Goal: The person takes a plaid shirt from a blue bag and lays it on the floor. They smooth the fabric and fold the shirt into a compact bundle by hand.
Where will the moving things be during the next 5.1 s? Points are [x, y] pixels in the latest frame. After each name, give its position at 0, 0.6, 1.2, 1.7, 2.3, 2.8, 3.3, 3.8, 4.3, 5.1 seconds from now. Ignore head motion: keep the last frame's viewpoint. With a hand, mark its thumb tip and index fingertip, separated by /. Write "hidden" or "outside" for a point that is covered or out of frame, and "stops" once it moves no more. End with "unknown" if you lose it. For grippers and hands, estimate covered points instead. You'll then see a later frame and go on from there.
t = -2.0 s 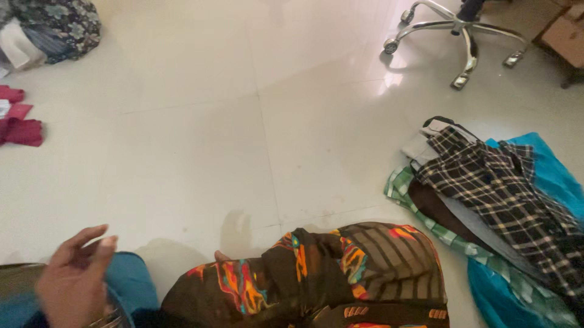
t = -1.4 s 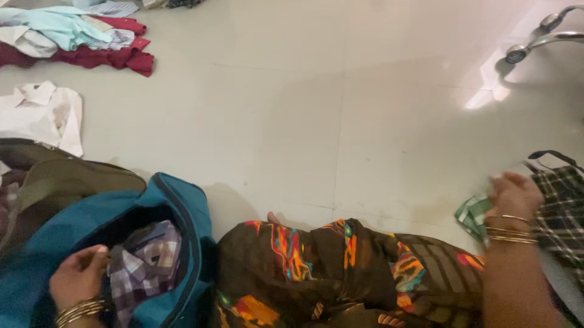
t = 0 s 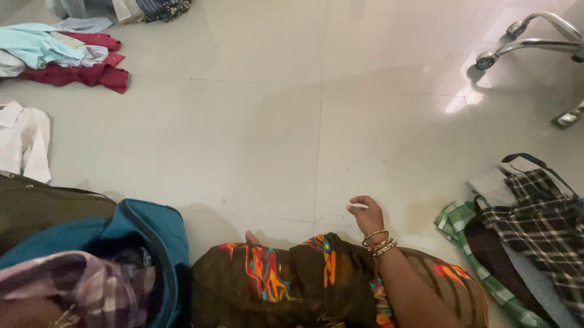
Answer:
purple and pink plaid shirt: [82, 287] [343, 121] [381, 113] [395, 148] [315, 183] [308, 185] [308, 185] [303, 175] [297, 166] [298, 167]
left hand: [98, 213]/[90, 216] outside outside/[264, 7] [287, 104]/[269, 73] [310, 190]/[298, 164] [302, 243]/[294, 233] [307, 228]/[293, 229] [333, 201]/[337, 206] [315, 182]/[323, 189] [332, 191]/[330, 188]
right hand: [349, 207]/[352, 202] [336, 169]/[352, 114] [522, 75]/[527, 68] outside [373, 172]/[379, 153] [414, 231]/[426, 227] [425, 188]/[427, 191] [369, 179]/[367, 177] [346, 206]/[340, 167] [341, 186]/[337, 194]

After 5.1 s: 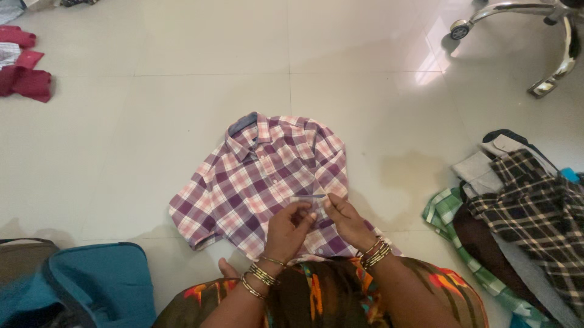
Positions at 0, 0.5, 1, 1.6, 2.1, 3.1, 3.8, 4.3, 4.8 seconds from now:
left hand: [315, 214]/[312, 209] [306, 211]/[304, 213] [304, 211]/[307, 212] [306, 215]/[310, 211] [309, 215]/[310, 210] [312, 217]/[311, 213] [297, 204]/[303, 209] [302, 208]/[308, 211] [303, 208]/[310, 210]
right hand: [323, 201]/[320, 209] [325, 203]/[327, 193] [315, 216]/[317, 205] [313, 218]/[317, 204] [312, 217]/[318, 203] [317, 213]/[324, 200] [311, 217]/[317, 197] [315, 214]/[321, 197] [318, 213]/[320, 199]

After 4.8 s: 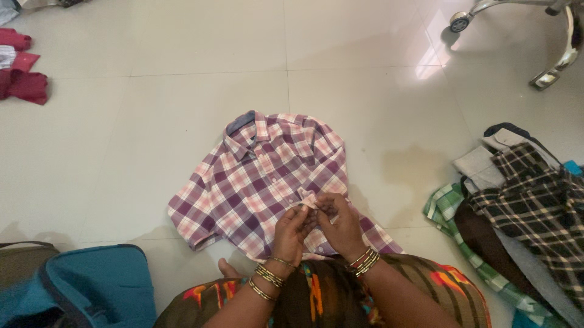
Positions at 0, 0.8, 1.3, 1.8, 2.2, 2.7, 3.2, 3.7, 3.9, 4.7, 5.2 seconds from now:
left hand: [304, 208]/[311, 210] [303, 206]/[309, 209] [302, 206]/[309, 210] [309, 215]/[307, 210] stops

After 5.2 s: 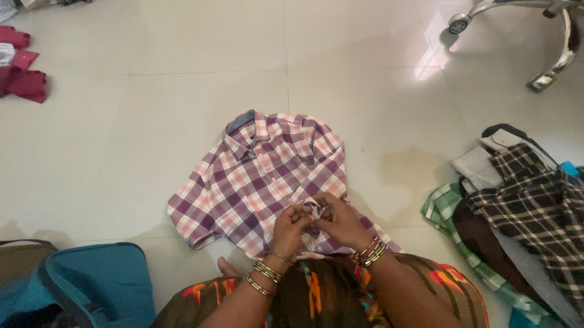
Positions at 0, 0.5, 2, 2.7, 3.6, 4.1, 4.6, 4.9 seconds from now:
purple and pink plaid shirt: [270, 183] [272, 184] [301, 187] [305, 187] [312, 177] [304, 182] stops
left hand: [310, 217]/[311, 211] [295, 204]/[293, 197] [174, 183]/[167, 179] [180, 183]/[175, 179] [262, 190]/[252, 191] [220, 175]/[238, 165] [222, 173]/[237, 166] [255, 181]/[244, 174]
right hand: [315, 223]/[313, 200] [374, 177]/[383, 169] [262, 256]/[254, 238] [254, 243]/[256, 235] [287, 145]/[277, 145] [274, 200]/[265, 192] [293, 245]/[278, 235] [331, 213]/[319, 199]

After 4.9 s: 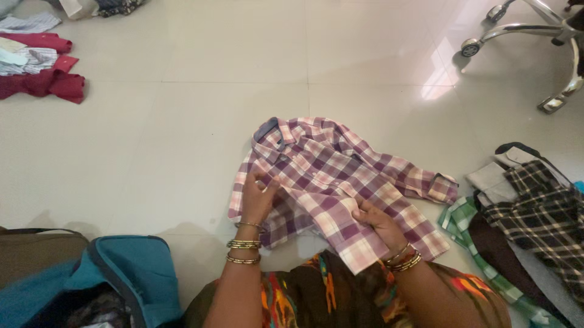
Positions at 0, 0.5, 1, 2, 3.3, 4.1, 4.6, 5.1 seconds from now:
left hand: [279, 179]/[267, 173] [326, 212]/[327, 202] [325, 210]/[324, 207] [333, 223]/[335, 199] [332, 223]/[325, 220] [323, 211]/[323, 212] [329, 214]/[327, 216] [327, 218]/[323, 214]
right hand: [353, 212]/[340, 199] [361, 199]/[344, 197] [351, 207]/[351, 196] [336, 216]/[343, 198] [335, 223]/[336, 198] [337, 214]/[342, 194] [335, 215]/[341, 195] [333, 218]/[338, 199]

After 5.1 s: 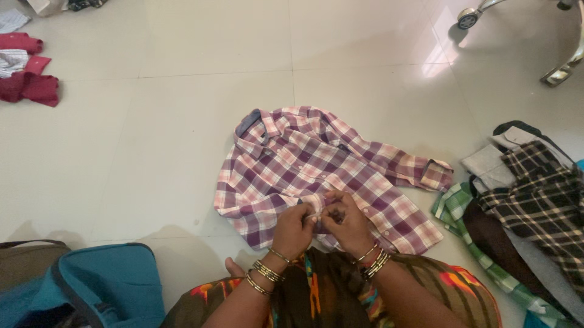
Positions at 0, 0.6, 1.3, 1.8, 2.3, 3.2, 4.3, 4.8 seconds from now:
right hand: [321, 217]/[327, 196] [324, 214]/[327, 195] [322, 218]/[326, 195] [320, 220]/[325, 195] [323, 218]/[327, 197] [319, 222]/[321, 193] [318, 226]/[320, 194] [317, 227]/[315, 200]

